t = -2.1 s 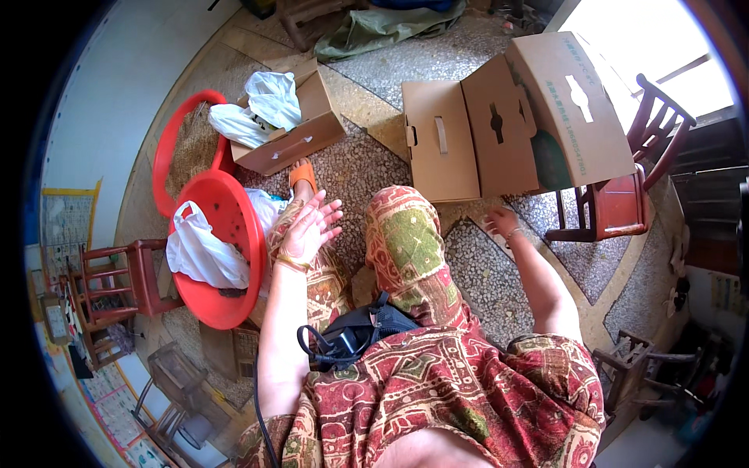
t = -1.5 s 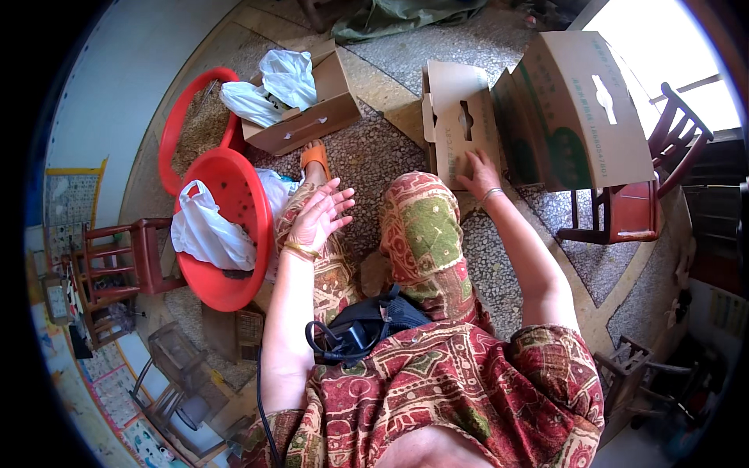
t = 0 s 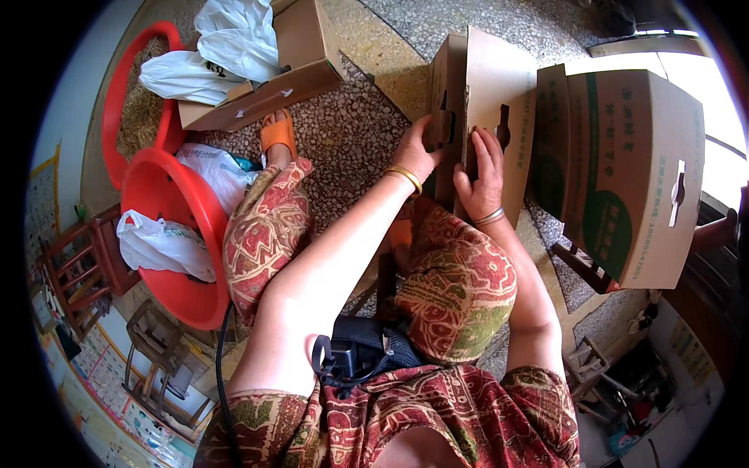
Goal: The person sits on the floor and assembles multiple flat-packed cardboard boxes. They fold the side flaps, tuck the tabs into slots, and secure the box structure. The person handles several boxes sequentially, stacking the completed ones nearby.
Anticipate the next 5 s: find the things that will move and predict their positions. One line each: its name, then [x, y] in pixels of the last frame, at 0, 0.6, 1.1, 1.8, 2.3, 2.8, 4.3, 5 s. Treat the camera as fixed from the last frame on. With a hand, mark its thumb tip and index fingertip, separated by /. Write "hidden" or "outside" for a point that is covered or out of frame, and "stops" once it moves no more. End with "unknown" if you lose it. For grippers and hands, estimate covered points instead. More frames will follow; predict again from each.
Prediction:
brown cardboard box with white handle: [482, 115] [483, 115] [484, 118] [483, 121] [483, 123] [482, 125] stops
right hand: [461, 168]/[476, 134] [459, 169]/[475, 134] [451, 168]/[440, 131] [446, 169]/[442, 140] [445, 169]/[451, 131] [443, 167]/[450, 131] [446, 165]/[473, 132] [473, 134]/[495, 112]

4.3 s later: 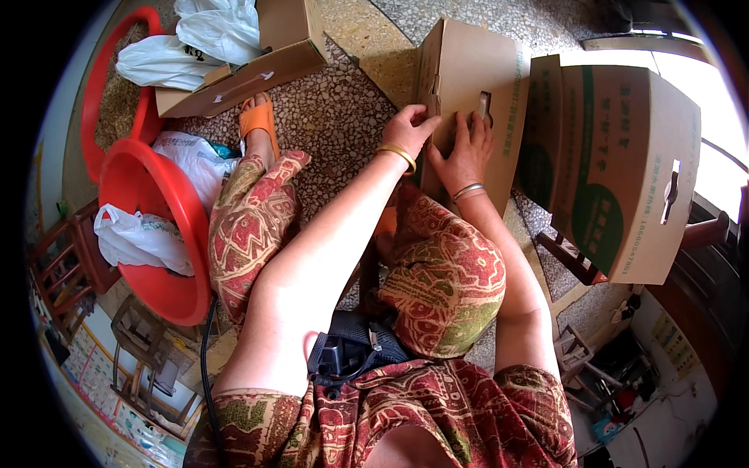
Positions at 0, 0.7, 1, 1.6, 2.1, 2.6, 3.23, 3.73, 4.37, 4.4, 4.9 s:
brown cardboard box with white handle: [470, 111] [472, 112] [470, 112] [468, 114] [463, 116] [462, 117] [467, 117] [475, 117] [480, 127] [481, 132] [509, 150]
left hand: [434, 118]/[423, 109] [433, 118]/[422, 111] [433, 117]/[423, 113] [432, 116]/[421, 111] [430, 119]/[419, 111] [430, 116]/[427, 104] [430, 115]/[420, 115] [435, 111]/[422, 113] [439, 118]/[431, 111] [437, 121]/[430, 110] [304, 159]/[322, 140]
right hand: [433, 147]/[462, 113] [462, 115]/[484, 94] [471, 112]/[485, 99] [442, 115]/[477, 83] [437, 114]/[473, 80] [440, 113]/[479, 82] [454, 111]/[488, 87] [456, 111]/[488, 82] [458, 109]/[488, 83] [460, 111]/[487, 88] [489, 137]/[492, 131]

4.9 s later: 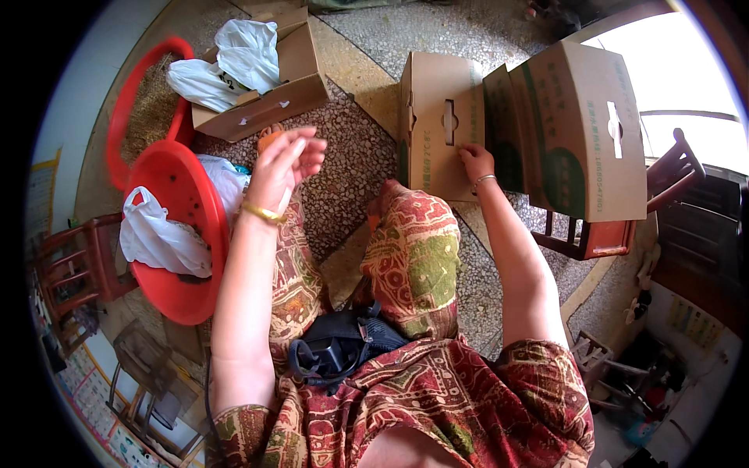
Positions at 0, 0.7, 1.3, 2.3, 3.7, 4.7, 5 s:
brown cardboard box with white handle: [444, 124] [448, 126] [437, 135] [477, 134] [478, 114] stops
brown cardboard box with white handle: [262, 87] [262, 87] [262, 87] [262, 87] [229, 103] [332, 157] [341, 155]
left hand: [298, 140]/[311, 132] [313, 144]/[323, 140] [318, 150]/[324, 146] [329, 147]/[335, 145] [271, 136]/[281, 130] [287, 173]/[294, 169] [305, 200]/[309, 199]
right hand: [460, 150]/[462, 146] [455, 124]/[459, 130] [450, 129]/[460, 134] [496, 140]/[502, 138] [303, 91]/[299, 81] [327, 217]/[328, 215] [335, 223]/[334, 220]

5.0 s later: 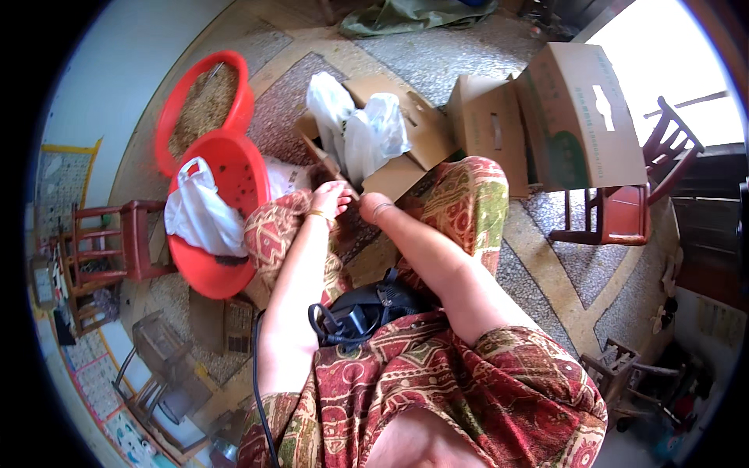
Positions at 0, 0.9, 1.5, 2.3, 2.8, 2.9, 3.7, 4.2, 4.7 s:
brown cardboard box with white handle: [372, 143] [356, 160] [357, 158] [348, 185] [339, 192] [339, 192] [317, 168] [353, 153] [349, 152]
left hand: [342, 181]/[345, 181] [342, 210]/[348, 207] [352, 224]/[354, 223] [341, 223]/[345, 229] [350, 219]/[355, 227] [348, 217]/[353, 224] [327, 212]/[324, 211] [377, 227]/[374, 215] [367, 226]/[349, 201]
right hand: [365, 210]/[365, 209] [388, 203]/[386, 199] [389, 206]/[391, 205] [383, 225]/[389, 217] [383, 226]/[390, 218] [383, 225]/[390, 216] [380, 210]/[386, 207] [402, 176]/[399, 180] [395, 152]/[390, 147]

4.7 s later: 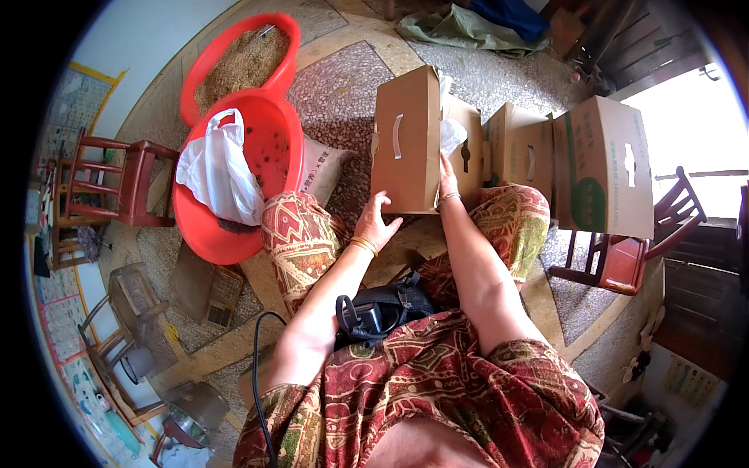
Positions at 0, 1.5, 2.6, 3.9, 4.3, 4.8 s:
left hand: [403, 221]/[393, 193] [395, 223]/[404, 187] [389, 208]/[395, 179] [393, 211]/[414, 187] [388, 221]/[409, 196] [376, 226]/[398, 201]
right hand: [443, 157]/[437, 152] [412, 174]/[407, 172] [476, 192]/[474, 197] [469, 180]/[468, 175] [466, 185]/[468, 179] [482, 184]/[486, 180]

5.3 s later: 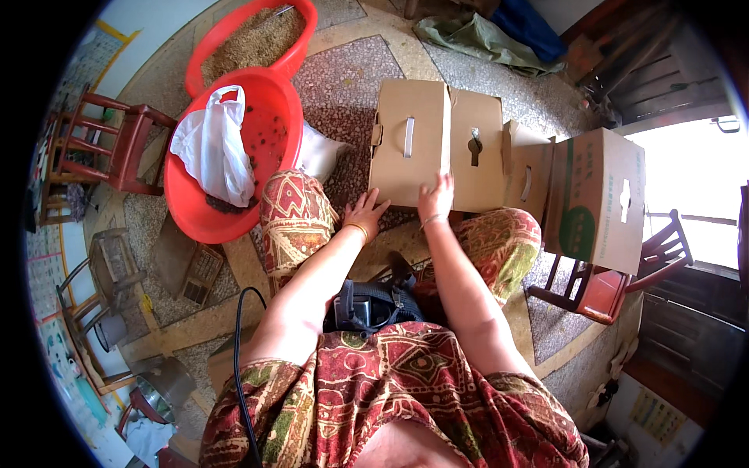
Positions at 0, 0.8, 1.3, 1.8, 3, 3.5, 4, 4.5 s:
brown cardboard box with white handle: [426, 145] [421, 150] [429, 147] [431, 148] [447, 133] [419, 137] [424, 134] [420, 139]
left hand: [375, 223]/[392, 200] [378, 213]/[385, 192] [384, 211]/[391, 194] [387, 210]/[393, 195] [386, 208]/[386, 197] [373, 215]/[374, 204] [390, 182]/[387, 178] [370, 177]/[368, 179]
right hand: [429, 185]/[445, 175] [437, 179]/[437, 182] [446, 162]/[447, 164] [441, 148]/[440, 137] [472, 192]/[471, 191] [422, 206]/[424, 185] [425, 194]/[427, 181] [419, 146]/[418, 131]

